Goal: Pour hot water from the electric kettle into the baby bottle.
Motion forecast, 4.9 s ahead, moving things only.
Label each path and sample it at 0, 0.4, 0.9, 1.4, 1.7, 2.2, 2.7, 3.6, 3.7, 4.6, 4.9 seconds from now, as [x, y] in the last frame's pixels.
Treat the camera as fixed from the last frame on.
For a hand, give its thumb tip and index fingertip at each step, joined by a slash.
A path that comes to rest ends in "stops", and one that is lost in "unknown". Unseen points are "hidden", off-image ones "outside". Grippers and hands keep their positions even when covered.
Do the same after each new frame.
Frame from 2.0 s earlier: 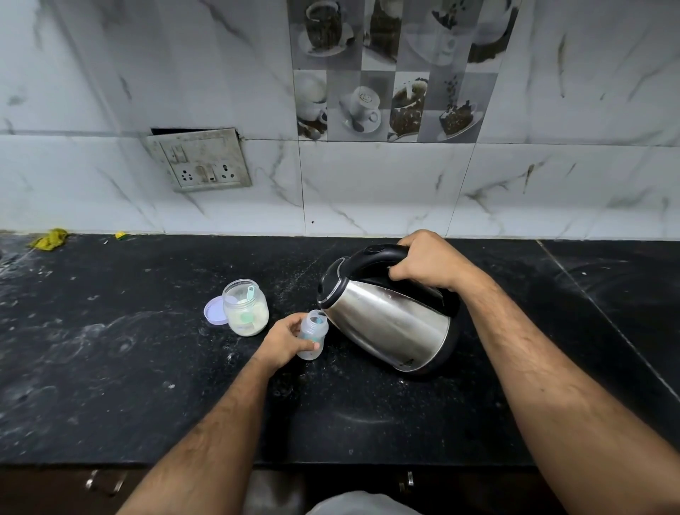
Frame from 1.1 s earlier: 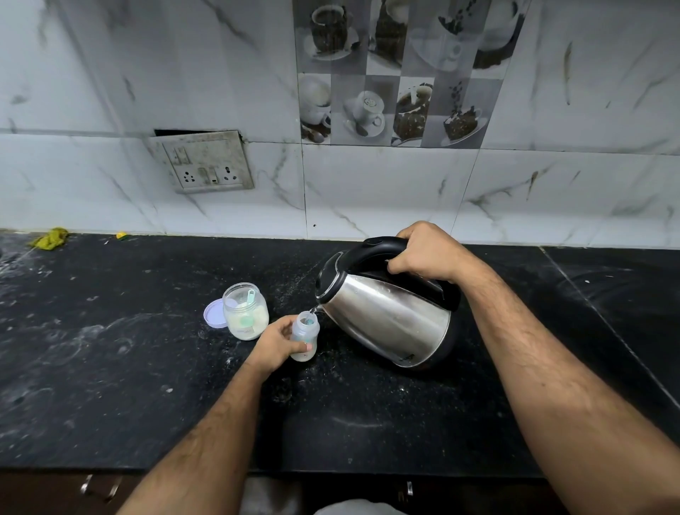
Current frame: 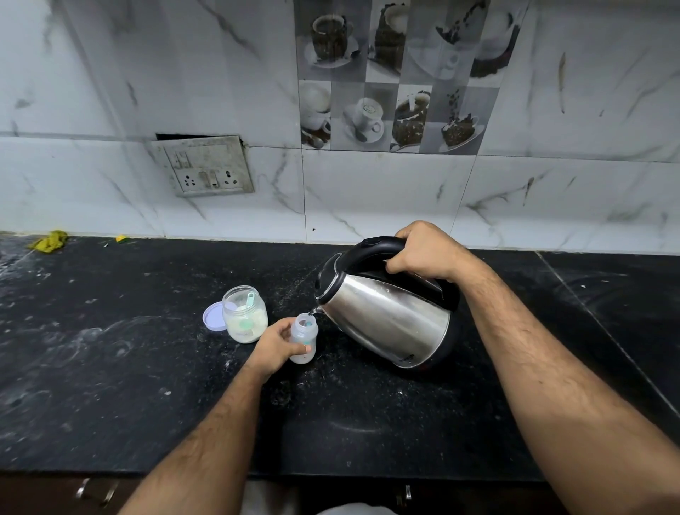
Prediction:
steel electric kettle: [388, 311] [388, 309] [387, 306] [386, 305] [386, 305] [385, 306] [377, 272] [352, 244] [349, 246] [351, 252] [350, 252]
translucent baby bottle: [303, 340] [303, 339] [304, 338] [305, 338] [305, 338] [309, 334] [310, 330] stops
right hand: [394, 268]/[401, 265] [394, 266]/[401, 263] [392, 264]/[399, 261] [391, 263]/[400, 260] [391, 262]/[398, 260] [391, 264]/[399, 262] [404, 240]/[416, 237] [370, 241]/[377, 231] [368, 243]/[375, 234] [381, 259]/[393, 246] [373, 281]/[374, 274]

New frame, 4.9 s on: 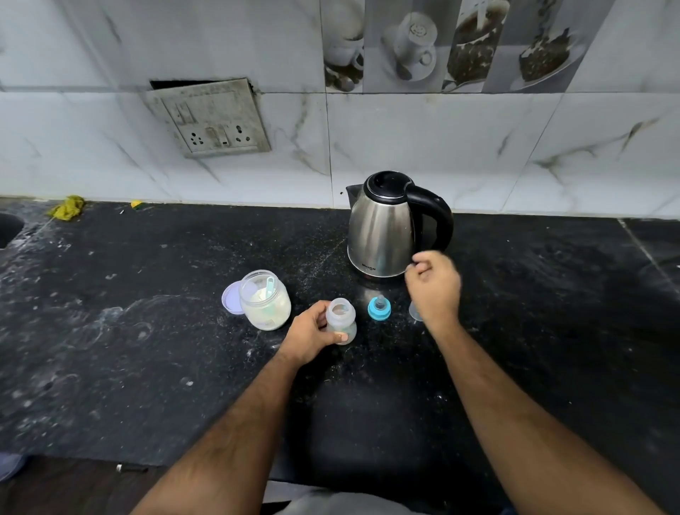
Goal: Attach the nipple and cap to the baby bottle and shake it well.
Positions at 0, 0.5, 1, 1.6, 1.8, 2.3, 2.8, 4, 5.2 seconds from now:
translucent baby bottle: [341, 322] [341, 322] [351, 333] [359, 354] stops
bottle nipple with blue ring: [379, 307] [380, 305] [393, 297] [372, 320] [365, 324] [363, 331] stops
left hand: [349, 342]/[342, 312] [346, 343]/[342, 313] [355, 353]/[351, 325] [363, 372]/[361, 341] stops
right hand: [413, 269]/[414, 260] [373, 309]/[389, 298] [382, 307]/[394, 298] [365, 338]/[367, 312] [358, 342]/[357, 319] [357, 351]/[359, 339] [344, 348]/[364, 314] [359, 356]/[353, 324] [354, 358]/[353, 333]

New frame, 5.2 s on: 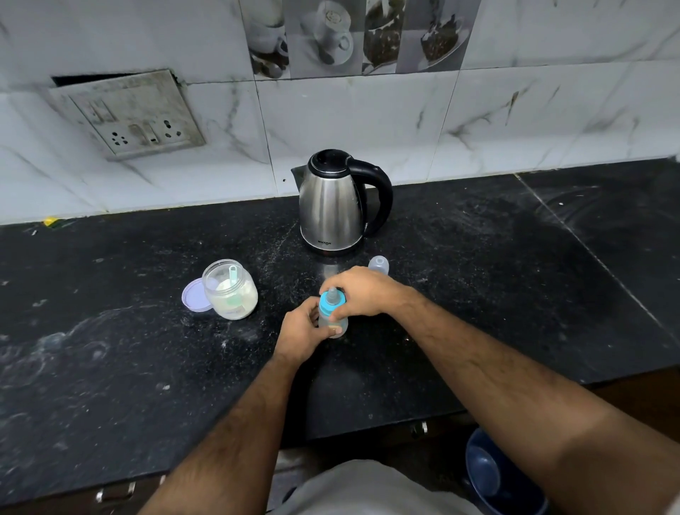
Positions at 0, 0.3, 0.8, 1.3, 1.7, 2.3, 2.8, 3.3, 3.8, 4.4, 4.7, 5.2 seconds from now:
clear plastic bottle cap: [378, 267] [378, 267] [378, 267] [378, 267] [378, 267] [378, 267] [378, 269] [377, 267] [361, 263] [325, 289] [323, 293] [323, 294]
left hand: [340, 334]/[333, 311] [342, 331]/[333, 312] [340, 331]/[331, 310] [336, 325]/[330, 307] [342, 330]/[331, 309] [342, 330]/[331, 309] [343, 326]/[329, 296] [344, 325]/[326, 298] [338, 327]/[324, 305] [330, 328]/[315, 302] [330, 326]/[316, 299] [330, 325]/[319, 304]
right hand: [330, 319]/[324, 299] [321, 312]/[332, 294] [329, 318]/[327, 301] [319, 306]/[332, 290] [322, 310]/[329, 295] [322, 312]/[331, 296] [373, 275]/[378, 265] [370, 279]/[381, 254] [361, 272]/[363, 253] [323, 305]/[318, 275] stops

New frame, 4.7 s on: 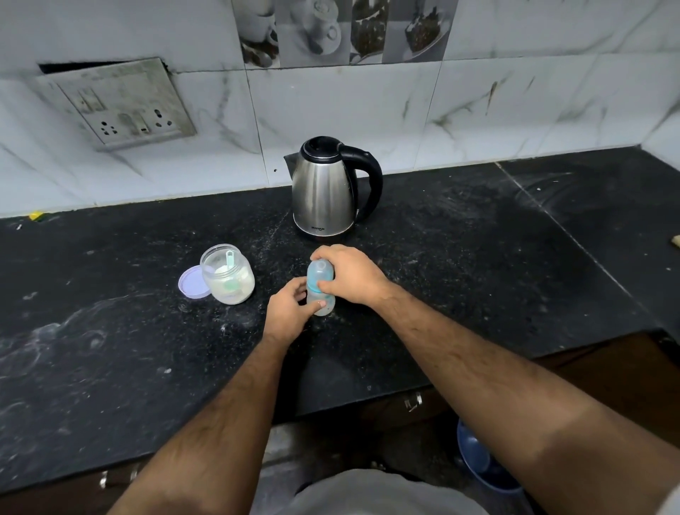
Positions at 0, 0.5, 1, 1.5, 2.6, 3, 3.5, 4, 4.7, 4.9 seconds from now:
translucent baby bottle: [322, 302] [321, 302] [321, 302] [320, 301] [370, 314] [376, 308] [379, 320] [389, 302] [392, 315] [385, 336]
bottle nipple with blue ring: [320, 282] [320, 285] [319, 285] [321, 281] [379, 279] [391, 272] [387, 276] [410, 263] [408, 274] [393, 292]
clear plastic bottle cap: [320, 273] [319, 274] [319, 274] [320, 271] [383, 266] [399, 259] [392, 262] [418, 251] [416, 261] [397, 278]
left hand: [327, 305]/[313, 281] [327, 305]/[316, 285] [327, 308]/[315, 287] [293, 317]/[292, 309] [320, 349]/[298, 323] stops
right hand: [321, 284]/[313, 261] [319, 286]/[313, 259] [321, 285]/[315, 257] [315, 305]/[323, 258] [371, 291]/[392, 246] [383, 287]/[407, 243] [384, 293]/[396, 248] [401, 275]/[421, 241] [403, 287]/[417, 251] [393, 306]/[398, 262]

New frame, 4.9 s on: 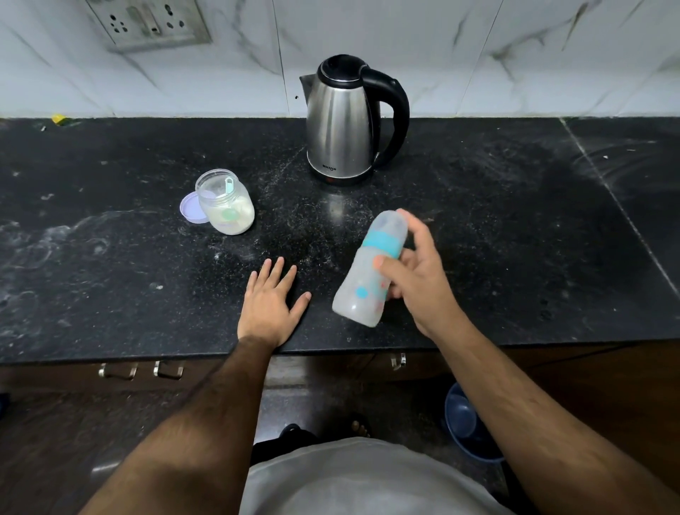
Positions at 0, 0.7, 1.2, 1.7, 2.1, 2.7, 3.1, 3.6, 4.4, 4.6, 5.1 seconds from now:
translucent baby bottle: [364, 289] [363, 282] [368, 293] [375, 262] [372, 269] [368, 279] [373, 267] [379, 261] [371, 271] [376, 269] [376, 261]
bottle nipple with blue ring: [382, 243] [385, 236] [384, 245] [407, 222] [403, 227] [391, 231] [401, 220] [410, 216] [399, 221] [406, 221] [413, 217]
clear plastic bottle cap: [388, 227] [392, 220] [388, 228] [417, 210] [413, 215] [397, 216] [410, 206] [420, 205] [409, 205] [416, 206] [424, 205]
right hand: [377, 258]/[397, 211] [377, 250]/[397, 207] [375, 261]/[393, 214] [396, 237]/[414, 205] [393, 244]/[410, 209] [385, 249]/[395, 208] [394, 236]/[407, 200] [402, 233]/[414, 201] [392, 240]/[408, 196] [394, 237]/[420, 195] [401, 235]/[421, 199]

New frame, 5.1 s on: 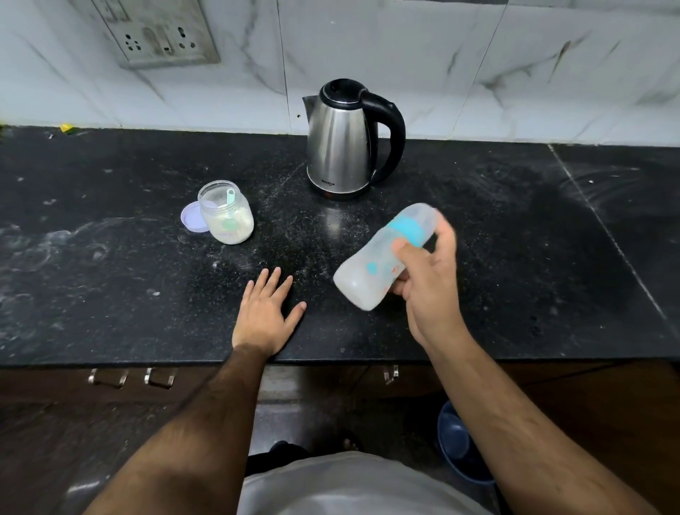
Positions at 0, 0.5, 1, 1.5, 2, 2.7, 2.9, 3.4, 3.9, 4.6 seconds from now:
translucent baby bottle: [371, 271] [355, 305] [368, 277] [366, 274] [360, 299] [366, 281] [365, 287] [378, 264] [360, 301] [369, 284]
bottle nipple with blue ring: [407, 230] [372, 255] [398, 236] [399, 232] [375, 248] [392, 234] [388, 239] [413, 226] [374, 249] [384, 243]
clear plastic bottle cap: [418, 219] [377, 239] [407, 225] [409, 220] [381, 232] [400, 221] [395, 224] [425, 215] [379, 232] [392, 222]
right hand: [395, 246]/[414, 213] [364, 271]/[378, 227] [389, 249]/[403, 218] [388, 248]/[402, 216] [371, 263]/[381, 219] [384, 251]/[397, 212] [382, 254]/[396, 212] [401, 241]/[418, 209] [368, 266]/[381, 220] [378, 271]/[386, 222]

